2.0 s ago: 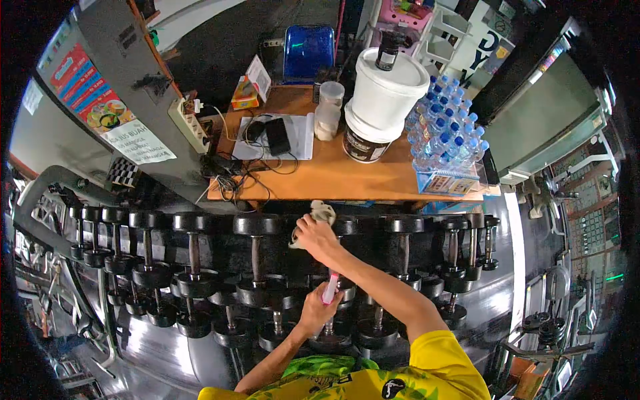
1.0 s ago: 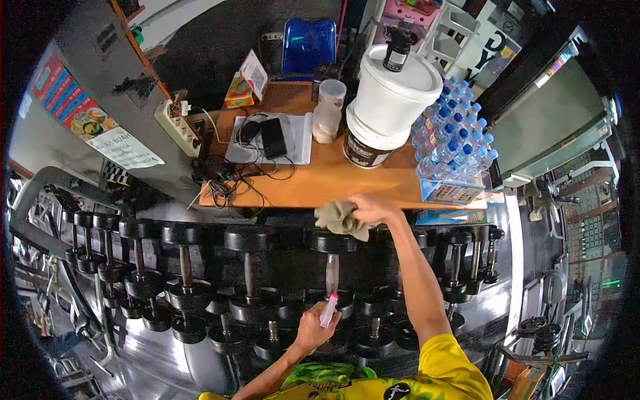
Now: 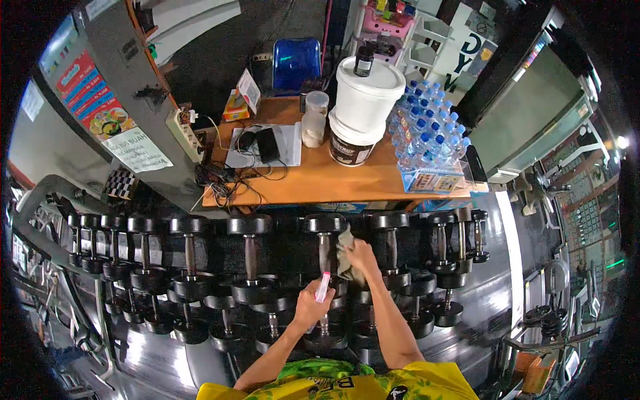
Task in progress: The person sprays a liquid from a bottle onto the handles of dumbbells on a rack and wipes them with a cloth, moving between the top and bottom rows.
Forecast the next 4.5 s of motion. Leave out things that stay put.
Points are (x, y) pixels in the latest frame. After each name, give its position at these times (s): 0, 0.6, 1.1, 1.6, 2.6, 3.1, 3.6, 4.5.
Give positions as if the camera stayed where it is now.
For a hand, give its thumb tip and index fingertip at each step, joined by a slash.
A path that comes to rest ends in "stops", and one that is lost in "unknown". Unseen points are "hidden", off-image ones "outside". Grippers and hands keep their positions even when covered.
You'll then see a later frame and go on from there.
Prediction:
clear spray bottle with pink nozzle: (321, 292) (306, 308) (307, 307) (300, 313) (315, 324) stops
beige cleaning cloth: (347, 255) (305, 260) (334, 251) (379, 287) (326, 259) (310, 279) (339, 271) (344, 276)
left hand: (332, 292)/(326, 286) (317, 307)/(316, 299) (318, 309)/(317, 302) (315, 306)/(312, 308) (320, 305)/(317, 299) (315, 306)/(311, 299) (317, 307)/(311, 296) (320, 308)/(317, 305)
right hand: (344, 247)/(351, 247) (310, 247)/(302, 250) (345, 237)/(335, 232) (389, 284)/(382, 275) (331, 257)/(327, 249) (326, 277)/(312, 267) (352, 277)/(343, 264) (364, 281)/(355, 269)

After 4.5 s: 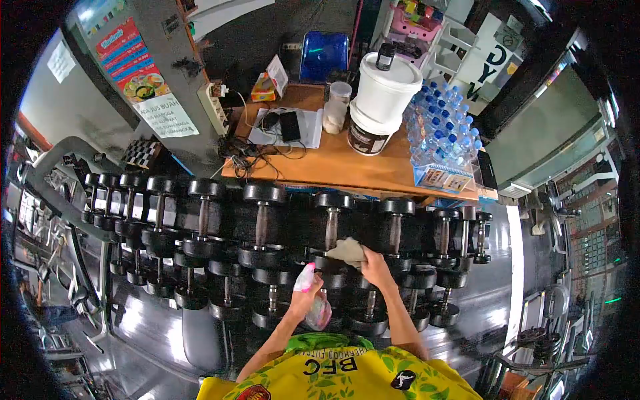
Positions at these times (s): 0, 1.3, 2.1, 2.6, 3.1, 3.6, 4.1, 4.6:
clear spray bottle with pink nozzle: (312, 297) (281, 314) (288, 312) (284, 315) (281, 314) (272, 308) (263, 311) (275, 311)
beige cleaning cloth: (347, 252) (310, 243) (337, 264) (324, 264) (328, 283) (335, 283) (299, 263) (337, 289)
left hand: (320, 279)/(318, 277) (294, 307)/(290, 307) (302, 305)/(298, 305) (296, 307)/(294, 306) (293, 307)/(291, 306) (284, 303)/(283, 301) (277, 306)/(275, 306) (289, 314)/(285, 303)
right hand: (365, 260)/(358, 247) (300, 273)/(301, 267) (331, 277)/(328, 270) (318, 276)/(314, 273) (339, 277)/(334, 273) (331, 287)/(331, 283) (313, 266)/(311, 264) (348, 292)/(345, 284)

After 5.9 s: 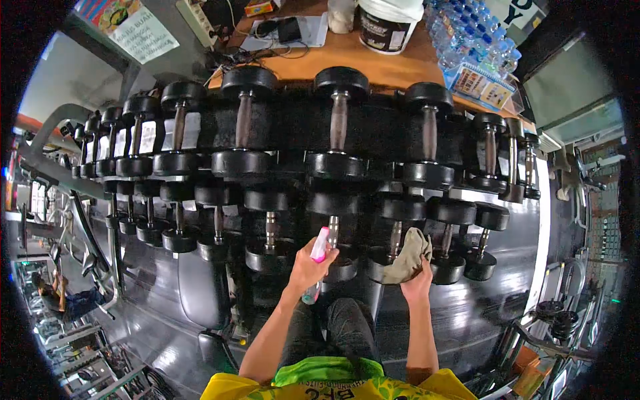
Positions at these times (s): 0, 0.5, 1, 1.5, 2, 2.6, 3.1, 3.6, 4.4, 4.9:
clear spray bottle with pink nozzle: (317, 259) (319, 249) (300, 266) (298, 268) (297, 264) (302, 267) (299, 267) (291, 269) (295, 277) (288, 276)
beige cleaning cloth: (407, 256) (382, 208) (312, 206) (357, 204) (336, 216) hidden hidden hidden (312, 186) (364, 235)
left hand: (336, 250)/(329, 249) (334, 244)/(328, 244) (314, 261)/(310, 257) (312, 263)/(308, 258) (311, 262)/(308, 257) (316, 264)/(313, 260) (312, 265)/(309, 261) (304, 267)/(302, 261) (308, 273)/(305, 271) (301, 274)/(299, 269)
right hand: (420, 259)/(411, 247) (369, 222)/(372, 212) (303, 216)/(303, 209) (353, 211)/(353, 202) (346, 216)/(344, 201) (357, 177)/(359, 173) (363, 182)/(365, 179) (363, 183)/(365, 180) (331, 190)/(330, 184) (367, 235)/(367, 234)

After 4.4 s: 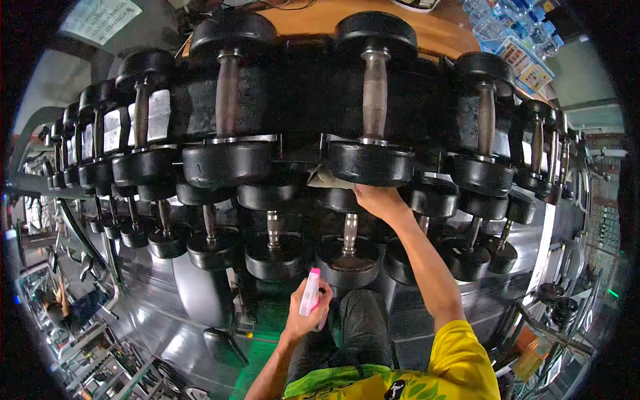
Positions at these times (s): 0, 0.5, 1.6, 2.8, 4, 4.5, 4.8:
clear spray bottle with pink nozzle: (313, 297) (304, 299) (286, 317) (333, 296) (316, 312) (308, 313) (309, 311)
beige cleaning cloth: (329, 179) (386, 229) (316, 214) (422, 269) (317, 228) (334, 279) (367, 231)
left hand: (329, 292)/(324, 289) (320, 295)/(317, 289) (298, 309)/(297, 303) (349, 291)/(341, 288) (330, 304)/(326, 299) (321, 306)/(316, 302) (322, 304)/(318, 300)
right hand: (355, 185)/(355, 176) (390, 230)/(390, 227) (339, 212)/(338, 207) (439, 267)/(432, 254) (334, 244)/(327, 230) (354, 270)/(337, 264) (375, 241)/(374, 229)

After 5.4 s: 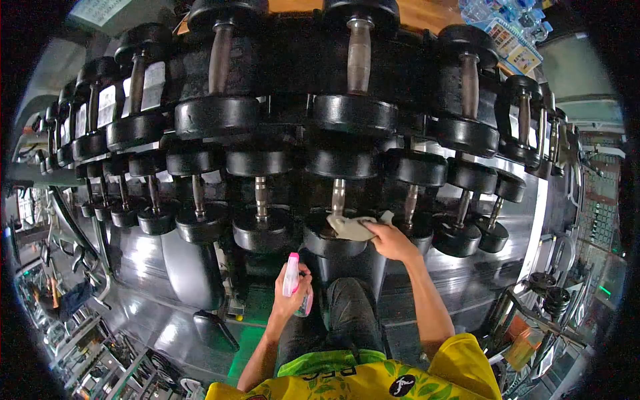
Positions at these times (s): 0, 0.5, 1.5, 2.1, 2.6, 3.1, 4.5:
clear spray bottle with pink nozzle: (295, 282) (293, 286) (303, 283) (308, 282) (308, 290) (309, 296) (295, 311)
beige cleaning cloth: (355, 227) (308, 228) (340, 214) (355, 211) (365, 204) (356, 218) (388, 272)
left hand: (308, 275)/(304, 270) (304, 277)/(300, 270) (314, 275)/(310, 268) (317, 275)/(315, 270) (317, 284)/(314, 277) (321, 295)/(317, 282) (305, 321)/(307, 304)
right hand: (372, 237)/(362, 224) (300, 223)/(305, 217) (343, 212)/(346, 207) (358, 220)/(353, 211) (378, 203)/(374, 195) (366, 220)/(363, 215) (412, 281)/(406, 265)

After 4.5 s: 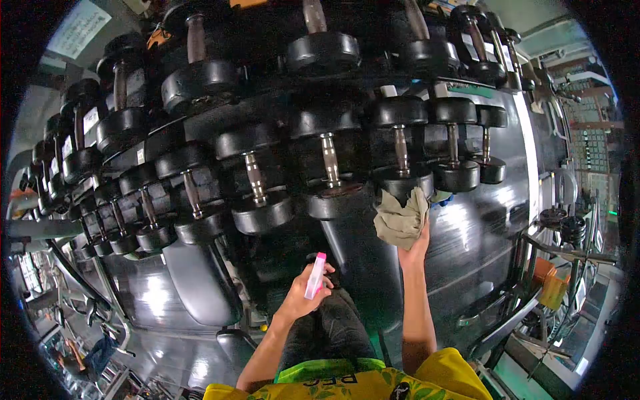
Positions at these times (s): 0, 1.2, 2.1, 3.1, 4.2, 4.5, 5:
clear spray bottle with pink nozzle: (316, 279) (336, 285) (314, 282) (305, 281) (313, 289) (306, 292) (306, 293)
beige cleaning cloth: (400, 217) (344, 201) (368, 189) (366, 186) (332, 233) (327, 218) (334, 234)
left hand: (329, 287)/(327, 267) (352, 280)/(345, 279) (330, 279)/(324, 276) (318, 279)/(315, 275) (321, 285)/(321, 280) (312, 288)/(314, 284) (314, 286)/(315, 284)
right hand: (427, 217)/(416, 205) (348, 216)/(346, 204) (372, 200)/(374, 188) (372, 206)/(376, 189) (345, 233)/(343, 225) (343, 201)/(340, 194) (350, 233)/(343, 228)

